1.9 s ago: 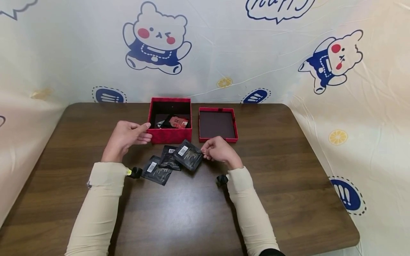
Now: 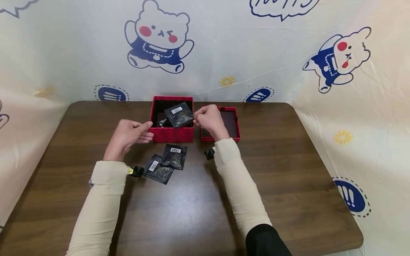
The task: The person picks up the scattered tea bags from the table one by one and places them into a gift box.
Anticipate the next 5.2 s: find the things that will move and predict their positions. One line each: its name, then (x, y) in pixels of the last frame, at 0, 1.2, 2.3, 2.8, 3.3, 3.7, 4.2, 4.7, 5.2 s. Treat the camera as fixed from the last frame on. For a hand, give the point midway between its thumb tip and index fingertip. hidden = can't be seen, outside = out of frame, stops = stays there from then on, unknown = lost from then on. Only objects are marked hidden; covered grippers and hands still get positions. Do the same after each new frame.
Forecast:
black tea bag sachet: (174, 157) (174, 157) (174, 157) (174, 157) (174, 157) (172, 159) (175, 159) (177, 157) (177, 149)
right hand: (189, 117) (182, 120) (179, 135) (178, 147) (178, 150) (180, 151) (181, 150) (183, 146) (185, 140)

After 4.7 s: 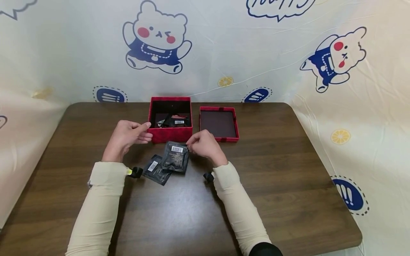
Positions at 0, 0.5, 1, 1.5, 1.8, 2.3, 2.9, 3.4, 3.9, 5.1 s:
black tea bag sachet: (176, 157) (175, 149) (175, 139) (175, 130) (174, 127) (174, 121) (175, 113) (177, 113) (176, 118) (174, 122)
right hand: (182, 146) (184, 140) (185, 132) (184, 123) (184, 121) (185, 116) (185, 111) (184, 109) (181, 112) (169, 141)

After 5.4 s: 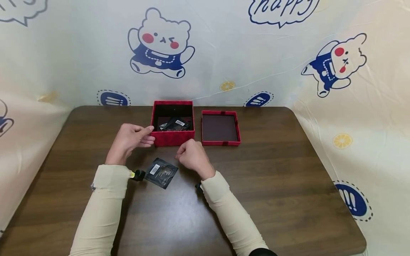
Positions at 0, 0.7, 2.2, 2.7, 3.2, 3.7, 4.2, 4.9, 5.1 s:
black tea bag sachet: (161, 173) (161, 174) (164, 168) (169, 161) (173, 148) (174, 136) (175, 128) (176, 121) (176, 119)
right hand: (170, 157) (171, 170) (171, 160) (177, 153) (183, 143) (183, 133) (186, 126) (186, 120) (185, 119)

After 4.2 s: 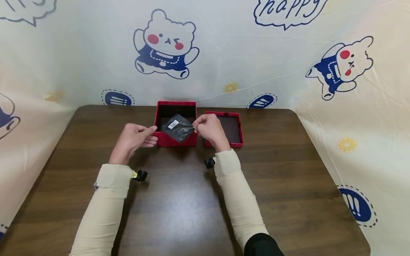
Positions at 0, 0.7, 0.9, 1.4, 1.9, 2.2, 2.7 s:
black tea bag sachet: (178, 128) (179, 121) (179, 119) (181, 117) (182, 120) (180, 122) (179, 123)
right hand: (189, 126) (189, 121) (188, 119) (189, 117) (190, 118) (185, 120) (186, 123)

